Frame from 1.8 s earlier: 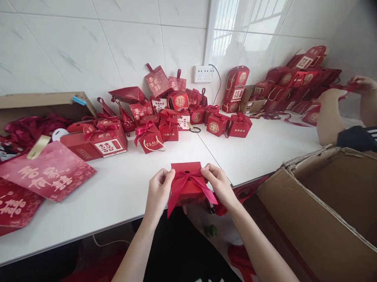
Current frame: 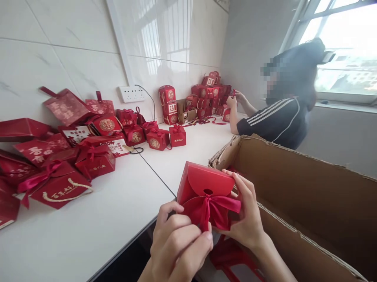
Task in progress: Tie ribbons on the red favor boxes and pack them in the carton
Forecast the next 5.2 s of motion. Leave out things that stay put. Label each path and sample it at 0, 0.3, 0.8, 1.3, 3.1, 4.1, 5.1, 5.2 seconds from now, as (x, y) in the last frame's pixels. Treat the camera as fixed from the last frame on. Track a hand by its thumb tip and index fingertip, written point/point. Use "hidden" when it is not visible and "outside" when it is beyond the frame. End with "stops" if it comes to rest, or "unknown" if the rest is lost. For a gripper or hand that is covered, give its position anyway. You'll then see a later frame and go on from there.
small red favor box with ribbon bow: (206, 196) (230, 193) (297, 188) (284, 188) (139, 195) (134, 187) (161, 179) (162, 180)
left hand: (198, 222)/(207, 236) (203, 187)/(206, 188) (241, 179)/(238, 181) (261, 184)/(246, 160) (93, 199)/(119, 165) (97, 196)/(122, 170) (140, 253)/(143, 239) (121, 233)/(124, 211)
right hand: (209, 219)/(234, 175) (229, 215)/(260, 175) (326, 184)/(296, 185) (303, 181)/(283, 185) (153, 198)/(153, 149) (165, 244)/(152, 210) (172, 196)/(171, 148) (172, 196)/(172, 149)

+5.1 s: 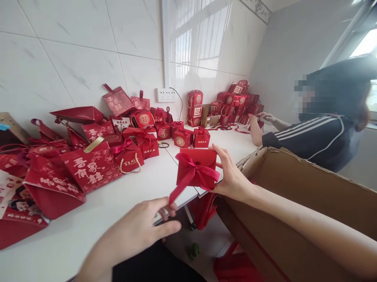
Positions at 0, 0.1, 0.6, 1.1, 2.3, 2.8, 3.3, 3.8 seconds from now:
small red favor box with ribbon bow: (196, 168) (197, 169) (197, 171) (198, 177) (274, 153) (298, 168) (298, 173) (274, 222)
left hand: (176, 224)/(176, 215) (162, 204)/(161, 189) (181, 174)/(174, 187) (195, 193)/(193, 205) (225, 159)/(223, 163) (253, 183)/(256, 189) (255, 183)/(258, 189) (256, 200)/(256, 192)
right hand: (202, 186)/(211, 143) (202, 186)/(212, 144) (203, 189)/(209, 145) (203, 193)/(212, 146) (294, 148)/(275, 150) (317, 162)/(288, 167) (316, 168)/(288, 173) (279, 238)/(277, 213)

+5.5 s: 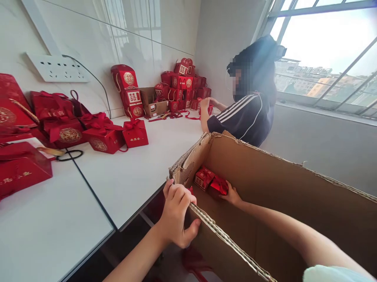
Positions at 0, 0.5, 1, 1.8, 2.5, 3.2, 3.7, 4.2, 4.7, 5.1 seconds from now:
left hand: (196, 218)/(196, 207) (210, 207)/(212, 201) outside unknown

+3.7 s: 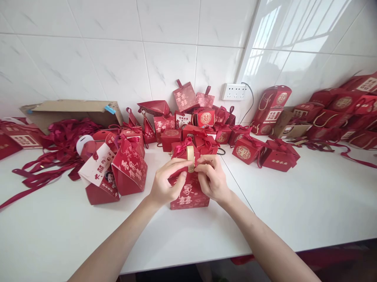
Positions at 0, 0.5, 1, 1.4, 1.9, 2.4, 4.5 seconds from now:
red floral favor box with gold strap: (190, 189) (189, 189) (190, 189) (189, 189) (189, 189) (196, 167) (290, 231)
left hand: (185, 171)/(195, 165) (187, 169)/(193, 166) (187, 168)/(186, 157) (188, 169)/(187, 160) (188, 170)/(187, 165) (190, 182)/(183, 153) unknown
right hand: (201, 169)/(193, 172) (197, 170)/(195, 170) (197, 168)/(196, 172) (196, 168)/(197, 172) (197, 169)/(197, 172) (217, 152)/(219, 155) (310, 198)/(282, 192)

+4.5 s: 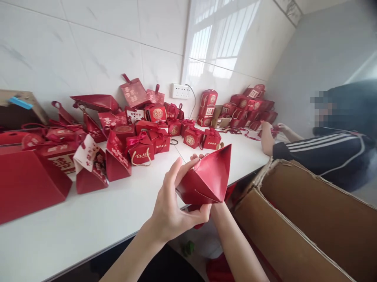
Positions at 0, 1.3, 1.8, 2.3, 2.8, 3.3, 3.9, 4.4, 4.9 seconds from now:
red floral favor box with gold strap: (205, 179) (216, 193) (222, 201) (221, 207) (222, 210) (218, 212) (223, 213) (227, 207) (209, 203)
left hand: (207, 200)/(184, 157) (207, 217)/(187, 186) (199, 223)/(200, 200) (213, 248)/(196, 204) (212, 246)/(189, 202) (209, 249)/(189, 203) (214, 249)/(191, 203) (216, 242)/(197, 204) (194, 211)/(180, 182)
right hand: (211, 157)/(202, 159) (251, 165)/(243, 170) (259, 177)/(251, 169) (247, 178)/(235, 169) (247, 177)/(232, 173) (239, 178)/(236, 162) (238, 173)/(239, 178) (242, 169)/(241, 172) (219, 176)/(213, 178)

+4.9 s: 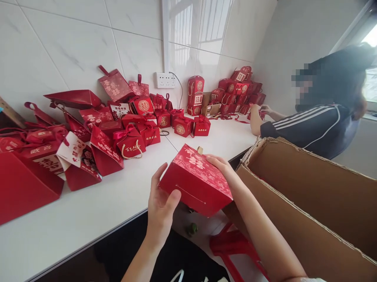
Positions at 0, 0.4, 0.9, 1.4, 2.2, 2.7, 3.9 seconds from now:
red floral favor box with gold strap: (196, 180) (191, 180) (255, 185) (348, 208) (313, 180) (288, 163) (293, 170)
left hand: (178, 186)/(166, 165) (167, 184)/(174, 170) (229, 176)/(227, 161) (316, 197)/(295, 167) (313, 169)/(296, 161) (288, 151)/(273, 155) (267, 171)/(276, 158)
right hand: (204, 156)/(200, 159) (220, 158)/(210, 154) (259, 185)/(248, 178) (320, 187)/(309, 186) (307, 189)/(316, 192) (301, 187)/(312, 196) (328, 166)/(323, 167)

